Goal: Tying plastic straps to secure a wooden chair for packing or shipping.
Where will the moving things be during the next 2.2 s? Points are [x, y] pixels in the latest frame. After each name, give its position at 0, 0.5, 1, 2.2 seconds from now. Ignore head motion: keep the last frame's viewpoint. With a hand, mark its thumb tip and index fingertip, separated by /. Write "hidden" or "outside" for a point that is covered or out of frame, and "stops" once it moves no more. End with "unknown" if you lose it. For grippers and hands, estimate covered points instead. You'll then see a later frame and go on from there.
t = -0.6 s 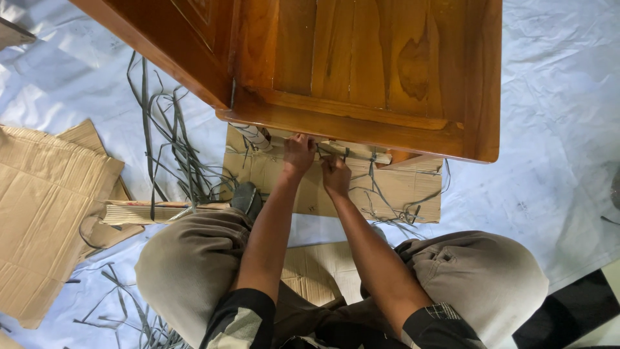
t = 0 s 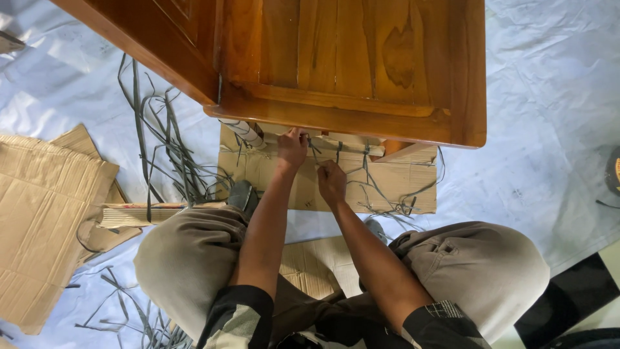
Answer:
gray plastic strap: [317, 158] [345, 170] [362, 168] [351, 175]
left hand: [304, 137]/[304, 136] [317, 144]/[306, 122] [327, 162]/[317, 145] [331, 178]/[331, 169]
right hand: [320, 168]/[319, 168] [338, 179]/[338, 179] [375, 184]/[373, 180] [337, 195]/[332, 189]

